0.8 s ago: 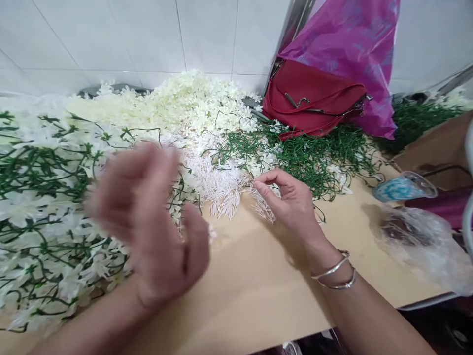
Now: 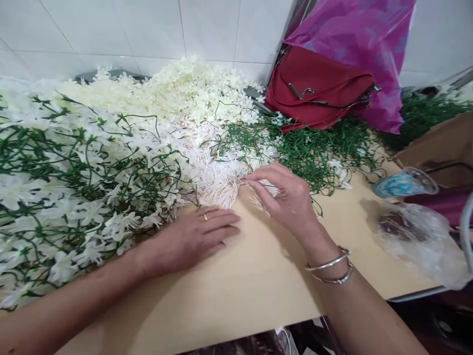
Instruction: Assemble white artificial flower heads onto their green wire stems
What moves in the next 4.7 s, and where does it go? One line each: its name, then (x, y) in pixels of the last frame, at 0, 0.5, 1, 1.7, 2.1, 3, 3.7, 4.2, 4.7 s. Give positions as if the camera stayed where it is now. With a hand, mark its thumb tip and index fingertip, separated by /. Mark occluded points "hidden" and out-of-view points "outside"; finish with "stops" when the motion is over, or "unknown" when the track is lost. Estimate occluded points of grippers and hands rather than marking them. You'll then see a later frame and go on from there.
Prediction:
forked green wire stem: hidden hidden (269, 161) (228, 171) (209, 162) (216, 164) (228, 168) (237, 228) (243, 228)
left hand: (225, 244)/(242, 237) (237, 270)/(261, 240) (256, 209)/(259, 189) (227, 173)/(228, 174) (212, 166)/(214, 164) (213, 164)/(221, 172) (225, 149)/(223, 169) (251, 228)/(251, 225) (247, 226)/(250, 223)
right hand: (252, 180)/(246, 185) (298, 203)/(299, 190) (268, 154)/(266, 157) (239, 167)/(236, 158) (229, 191)/(231, 157) (238, 185)/(236, 156) (246, 180)/(242, 178) (264, 163)/(263, 166) (257, 165)/(261, 162)

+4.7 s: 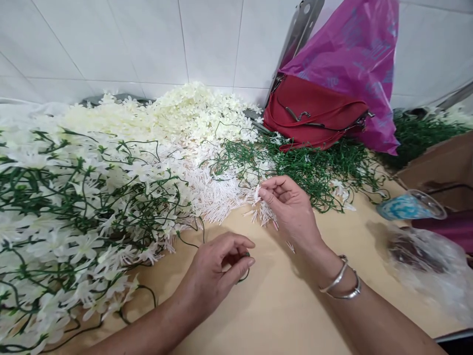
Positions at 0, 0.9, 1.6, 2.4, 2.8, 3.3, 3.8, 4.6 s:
forked green wire stem: (245, 259) (245, 251) (246, 249) (244, 248) (246, 246) (247, 255) (247, 254) (238, 238)
left hand: (250, 257)/(253, 253) (246, 249)/(250, 252) (245, 251)/(251, 253) (244, 249)/(250, 250) (244, 249)/(247, 245) (248, 254)/(253, 257) (248, 255)/(250, 250) (239, 237)/(238, 234)
right hand: (258, 189)/(263, 187) (240, 210)/(242, 208) (251, 195)/(245, 197) (255, 195)/(248, 199) (249, 202)/(242, 207) (252, 199)/(244, 203) (248, 202)/(244, 202) (254, 196)/(251, 200)

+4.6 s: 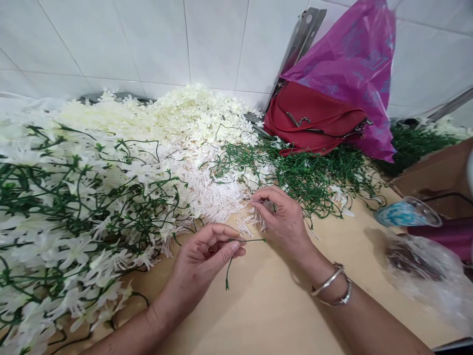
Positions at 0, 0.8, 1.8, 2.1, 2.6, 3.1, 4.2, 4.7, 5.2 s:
forked green wire stem: (239, 243) (239, 242) (236, 246) (234, 244) (230, 240) (233, 243) (233, 248) (218, 237) (222, 223)
white stamen cluster: hidden hidden hidden hidden hidden hidden hidden (252, 206) (245, 217)
left hand: (241, 242)/(239, 238) (239, 240)/(242, 238) (243, 247)/(241, 244) (241, 245)/(241, 248) (240, 241)/(239, 238) (243, 243)/(239, 245) (247, 251)/(241, 250) (232, 231)/(225, 237) (222, 224)/(212, 222)
right hand: (255, 199)/(252, 204) (253, 200)/(246, 202) (252, 202)/(249, 203) (249, 204)/(246, 207) (251, 203)/(246, 206) (252, 201)/(248, 205) (250, 203)/(247, 210) (252, 199)/(252, 199) (241, 217)/(246, 215)

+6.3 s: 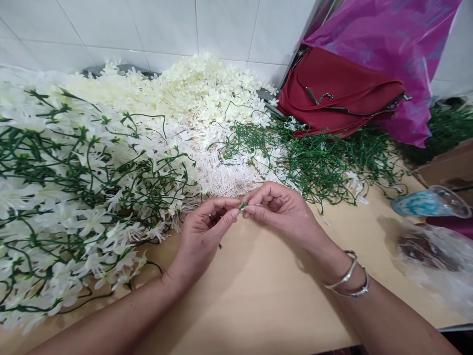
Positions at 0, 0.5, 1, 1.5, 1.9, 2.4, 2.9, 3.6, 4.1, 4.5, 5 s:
forked green wire stem: (235, 210) (236, 206) (240, 221) (238, 223) (233, 224) (233, 224) (233, 224) (233, 224) (228, 226) (227, 255) (224, 212)
white stamen cluster: (248, 210) (251, 210) (253, 200) (262, 185) (268, 180) (271, 179) (273, 175) (277, 173) (281, 170) (280, 175) (264, 189)
white artificial flower head: hidden hidden hidden hidden hidden (256, 150) (263, 172) (265, 180) (273, 175) (274, 177) (256, 193)
left hand: (239, 210)/(242, 204) (235, 209)/(240, 213) (243, 220)/(247, 221) (246, 203)/(255, 194) (262, 160)/(264, 163) (259, 146)/(254, 145) (269, 168)/(253, 167) (271, 179)/(266, 175) (223, 224)/(240, 225) (217, 255)/(245, 255) (227, 217)/(231, 216)
right hand: (244, 210)/(252, 210) (247, 203)/(254, 204) (253, 193)/(262, 194) (266, 180)/(266, 184) (270, 177)/(271, 183) (273, 175)/(274, 181) (278, 174)/(278, 174) (267, 178)/(271, 171) (275, 172)/(282, 176) (272, 173)/(277, 177) (257, 190)/(259, 197)

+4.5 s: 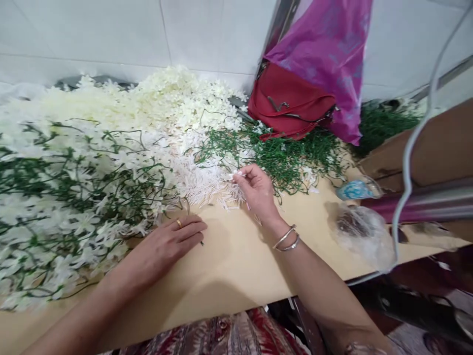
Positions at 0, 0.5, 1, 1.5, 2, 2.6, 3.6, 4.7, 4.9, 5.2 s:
forked green wire stem: (201, 241) (197, 207) (203, 212) (204, 214) (203, 216) (201, 213) (201, 214) (199, 260) (189, 245) (189, 245)
white stamen cluster: (240, 175) (223, 188) (217, 204) (216, 205) (214, 209) (211, 208) (212, 211) hidden hidden hidden
white artificial flower head: (236, 177) (218, 191) (213, 207) (213, 209) (210, 213) (206, 213) (210, 216) (214, 269) stops
left hand: (191, 240)/(212, 239) (197, 211)/(200, 210) (201, 214)/(209, 209) (202, 215)/(210, 212) (201, 216)/(205, 215) (201, 215)/(204, 216) (204, 218)/(208, 218) (215, 240)/(216, 243) (209, 207)/(215, 200) (204, 198)/(207, 195)
right hand: (234, 174)/(239, 177) (217, 189)/(221, 194) (210, 206)/(212, 208) (208, 209)/(210, 210) (206, 213)/(209, 214) (206, 212)/(210, 213) (207, 215)/(210, 215) (226, 179)/(225, 179) (221, 180)/(218, 185) (208, 203)/(202, 209)

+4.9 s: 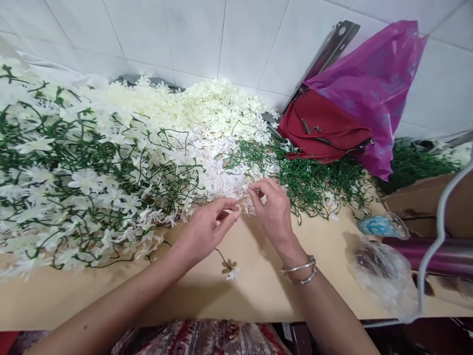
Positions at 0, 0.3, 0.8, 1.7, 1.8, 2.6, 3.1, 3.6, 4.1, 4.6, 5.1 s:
forked green wire stem: (217, 250) (217, 250) (217, 250) (217, 250) (217, 250) (217, 250) (226, 224) (226, 228) (226, 226) (223, 225) (224, 232)
white artificial flower head: (232, 274) (232, 274) (232, 274) (232, 274) (232, 274) (232, 274) (218, 264) (217, 261) (215, 262) (213, 254) (211, 260)
white artificial flower head: (239, 205) (234, 203) (229, 198) (235, 203) (237, 203) (246, 205) (245, 208) (237, 209) (236, 211) (243, 216) (245, 217)
left hand: (238, 213)/(243, 207) (235, 203)/(235, 201) (228, 196)/(227, 194) (234, 204)/(234, 202) (235, 205)/(236, 203) (232, 214)/(235, 209) (228, 220)/(233, 223) (235, 210)/(235, 209) (236, 211)/(235, 209) (232, 210)/(233, 209) (237, 218)/(240, 216)
right hand: (250, 190)/(245, 194) (236, 209)/(229, 213) (242, 207)/(240, 212) (240, 206)/(239, 210) (239, 206)/(238, 210) (245, 203)/(250, 204) (246, 210)/(258, 210) (237, 212)/(243, 212) (239, 210)/(241, 211) (241, 216)/(255, 216) (242, 218)/(254, 216)

